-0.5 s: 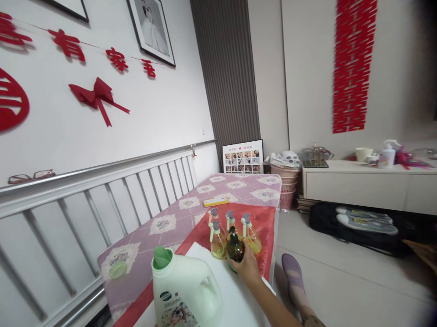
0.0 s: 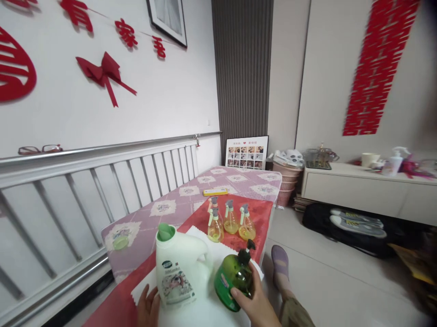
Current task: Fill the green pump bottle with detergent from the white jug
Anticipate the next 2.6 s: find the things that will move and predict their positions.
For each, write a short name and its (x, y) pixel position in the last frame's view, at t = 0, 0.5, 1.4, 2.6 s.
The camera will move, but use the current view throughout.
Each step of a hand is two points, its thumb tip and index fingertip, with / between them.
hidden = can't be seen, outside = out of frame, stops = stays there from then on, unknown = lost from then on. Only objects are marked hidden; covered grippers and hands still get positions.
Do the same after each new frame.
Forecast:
green pump bottle: (234, 280) (208, 319) outside outside
left hand: (157, 288)/(151, 284) outside/(174, 308) outside/(183, 310) outside/(182, 310)
right hand: (231, 283)/(240, 257) outside/(215, 280) (194, 314)/(197, 302) (195, 315)/(207, 282)

